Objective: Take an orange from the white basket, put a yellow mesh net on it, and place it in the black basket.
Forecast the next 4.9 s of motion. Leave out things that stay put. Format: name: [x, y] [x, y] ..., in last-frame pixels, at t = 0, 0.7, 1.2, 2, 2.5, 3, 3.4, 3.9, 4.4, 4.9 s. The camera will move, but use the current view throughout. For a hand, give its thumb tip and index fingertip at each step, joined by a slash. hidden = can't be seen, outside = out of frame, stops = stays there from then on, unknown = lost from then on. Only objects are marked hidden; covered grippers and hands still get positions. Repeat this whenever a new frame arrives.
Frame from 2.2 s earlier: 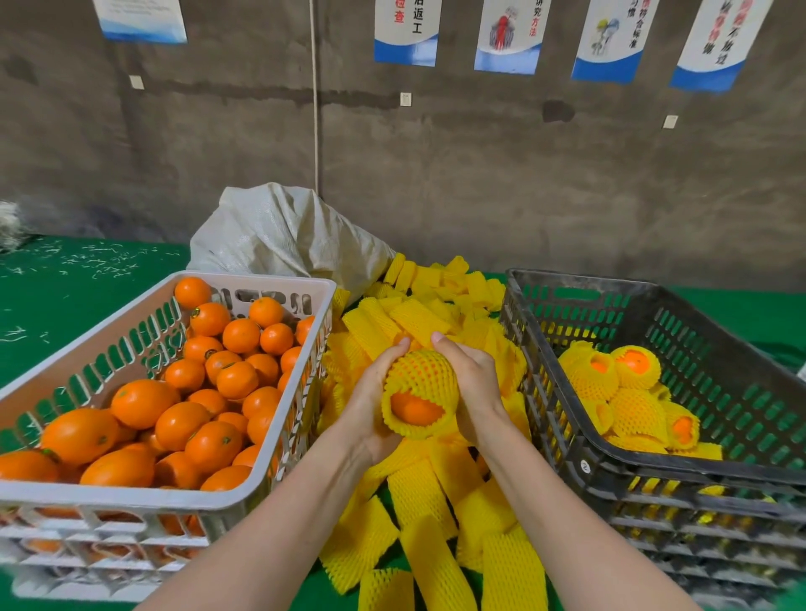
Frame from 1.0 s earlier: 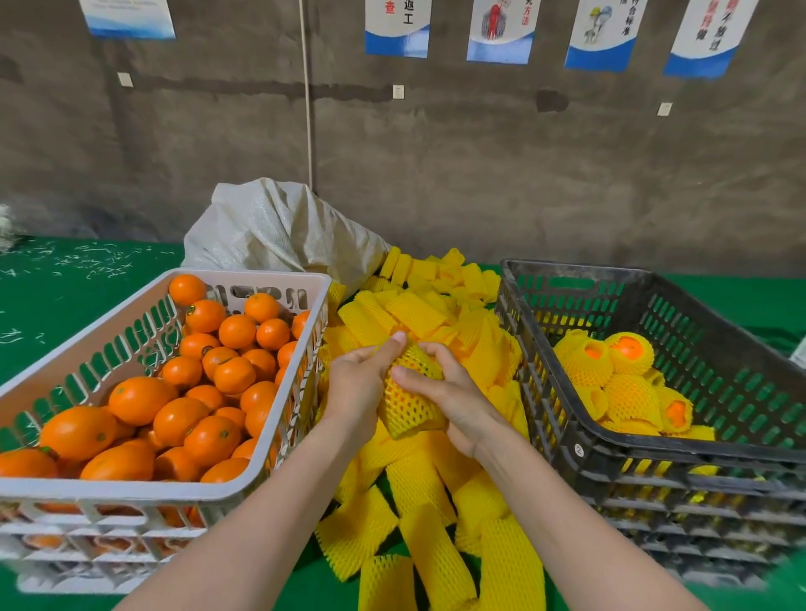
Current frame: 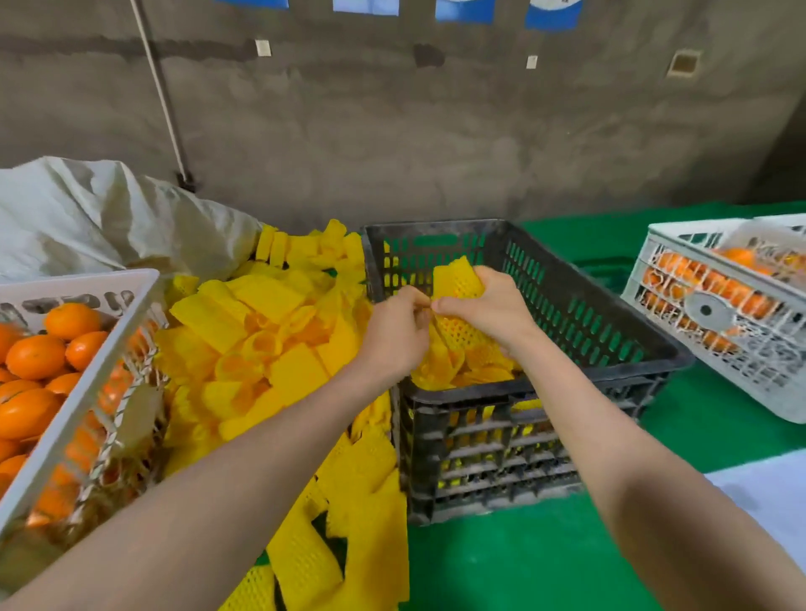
orange in yellow mesh net: [458, 304] [455, 366] stops
orange: outside outside outside outside outside outside [29, 345] [120, 341] [151, 333] [153, 339]
yellow mesh net: hidden hidden [255, 411] [161, 378] [80, 397] [20, 430] [42, 416] [124, 424] [160, 434] [180, 403]
left hand: [418, 305]/[424, 300] [414, 330]/[422, 316] [188, 362]/[193, 356] [124, 371]/[135, 356] outside outside [21, 331]/[45, 326] [74, 326]/[150, 325] [73, 318]/[152, 329] [111, 331]/[126, 312]
right hand: [428, 301]/[445, 286] [429, 335]/[429, 305] [279, 393]/[270, 371] [162, 356]/[165, 332] [69, 360]/[66, 331] [28, 389]/outside [35, 368]/[17, 356] [142, 361]/[106, 356] [130, 388]/[66, 398] [139, 367]/[102, 374]

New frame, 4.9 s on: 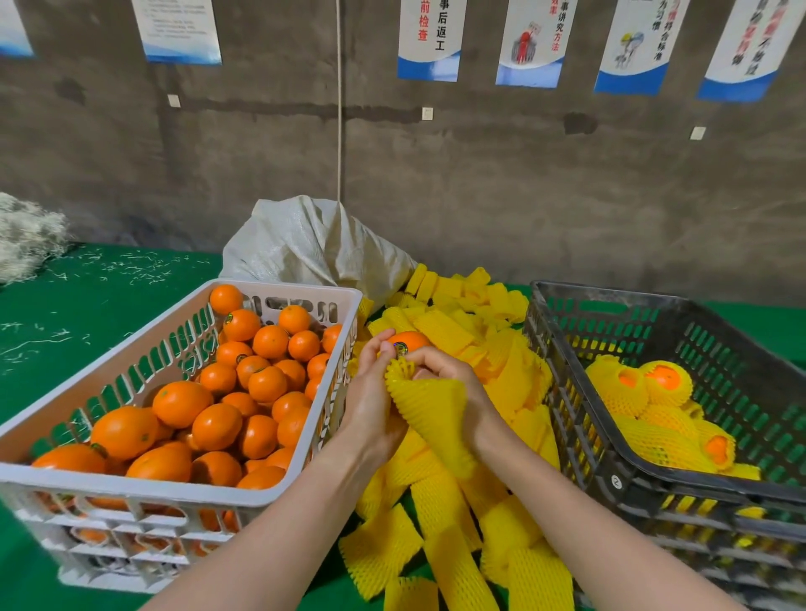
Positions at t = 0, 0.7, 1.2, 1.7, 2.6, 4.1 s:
orange: [407, 353] [417, 362] [422, 376] [425, 385] [425, 393] [488, 399]
yellow mesh net: [431, 411] [410, 390] [423, 377] [429, 390] [424, 396] [490, 400]
left hand: [387, 341]/[401, 328] [392, 331]/[428, 348] [397, 329]/[434, 341] [385, 331]/[397, 357] [399, 330]/[405, 374] [476, 346]/[500, 367]
right hand: [411, 374]/[395, 374] [425, 350]/[436, 364] [453, 324]/[452, 362] [432, 331]/[411, 341] [434, 346]/[410, 358] [467, 419]/[480, 358]

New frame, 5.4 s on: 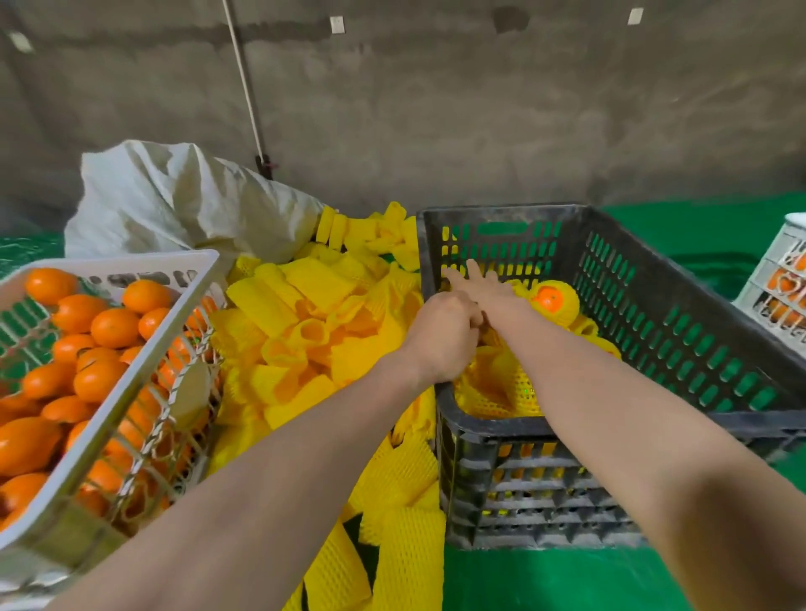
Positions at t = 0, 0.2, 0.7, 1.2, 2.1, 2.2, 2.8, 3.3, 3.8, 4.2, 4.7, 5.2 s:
orange: [444, 321] [460, 316] stops
yellow mesh net: [444, 320] [460, 315] stops
orange: [21, 445] [21, 445] [21, 445] [21, 445] [21, 445] [21, 445] [15, 373] [14, 346] [76, 356] [56, 367] [77, 354] [119, 355]
yellow mesh net: hidden hidden hidden hidden [72, 359] [48, 366] outside [47, 448] [109, 431] [134, 388] [118, 369] [136, 362]
left hand: [466, 320]/[474, 330] [460, 325]/[466, 304] [243, 368]/[256, 340] [135, 395]/[151, 376] [24, 324]/[47, 346] [39, 376]/[28, 375] [43, 384]/[34, 333] outside/[80, 318] [70, 361]/[129, 316] [19, 402]/[160, 313] [56, 380]/[144, 305] [98, 297]/[162, 296]
right hand: [453, 306]/[448, 268] [445, 258]/[457, 226] [280, 363]/[287, 359] [295, 420]/[286, 404] [67, 319]/[91, 322] [40, 325]/[66, 329] outside/[3, 341] [34, 394]/outside [76, 378]/[73, 382] [135, 321]/[141, 324] [140, 300]/[100, 292] [155, 285]/[151, 317]

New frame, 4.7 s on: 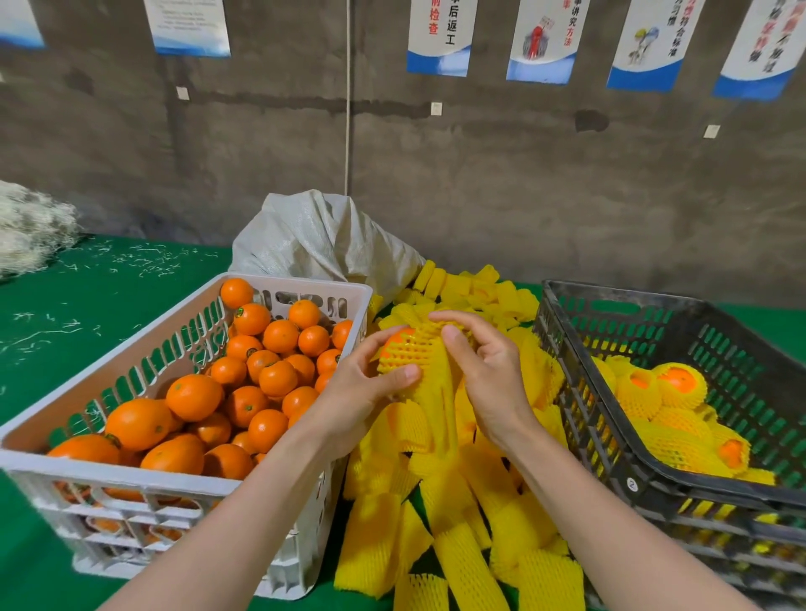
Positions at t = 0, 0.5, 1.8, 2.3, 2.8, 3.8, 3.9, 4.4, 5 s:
orange: [407, 357] [414, 362] hidden [440, 374] [444, 390] [457, 427] [456, 418] [464, 416] [654, 357]
yellow mesh net: [422, 373] [416, 370] hidden [442, 374] [442, 395] [456, 435] [455, 424] [463, 417] [649, 355]
left hand: [425, 373]/[414, 328] [391, 317]/[438, 324] unknown
right hand: [441, 325]/[428, 316] [447, 316]/[440, 339] unknown

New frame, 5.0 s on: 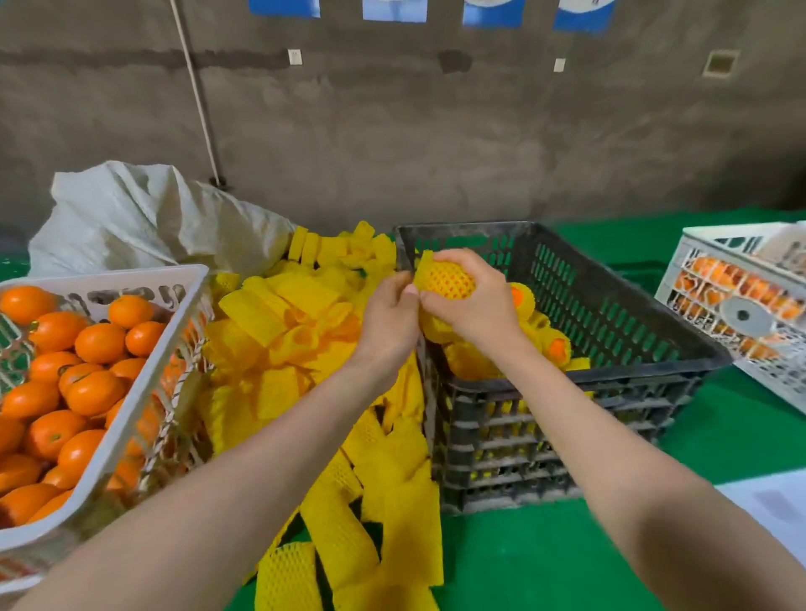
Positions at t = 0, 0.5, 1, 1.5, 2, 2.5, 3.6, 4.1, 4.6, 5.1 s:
orange: [447, 282] [556, 365] [563, 366] [570, 367] stops
yellow mesh net: [445, 281] [556, 365] [563, 366] [570, 367] stops
orange: [110, 437] [110, 437] [110, 437] [110, 437] [110, 437] hidden [101, 410] [63, 344] [134, 339] [192, 335]
yellow mesh net: hidden hidden hidden [374, 465] [292, 403] [152, 376] [177, 403] [160, 412] [220, 414] [239, 415]
left hand: [408, 284]/[414, 275] [502, 354]/[498, 335] [482, 332]/[491, 330] [267, 348]/[280, 345] [248, 407]/[254, 382] [163, 385]/[117, 406] [120, 414]/[119, 377] [104, 379]/[91, 301] [160, 333]/[166, 294] [190, 312]/[205, 303]
right hand: [414, 294]/[428, 257] [540, 368]/[542, 352] [498, 315]/[487, 294] [363, 438]/[343, 432] [283, 372]/[282, 360] [154, 384]/[158, 359] [181, 357]/[154, 346] [131, 357]/[114, 358] [191, 352]/[164, 355] [214, 350]/[187, 359]

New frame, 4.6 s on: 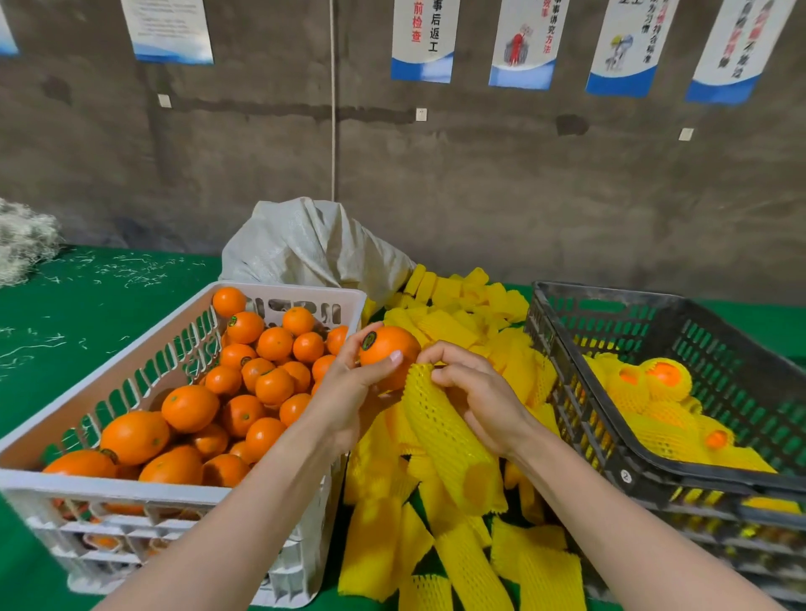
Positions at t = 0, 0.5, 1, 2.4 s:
orange: [389, 357] [422, 361] [429, 379] [445, 365]
yellow mesh net: [451, 437] [449, 440] [474, 403] [458, 378]
left hand: [405, 355]/[393, 320] [413, 340]/[421, 334] [435, 335]/[442, 344] [416, 334]/[440, 333]
right hand: [424, 376]/[416, 376] [437, 377]/[424, 382] [460, 341]/[452, 350] [465, 307]/[466, 332]

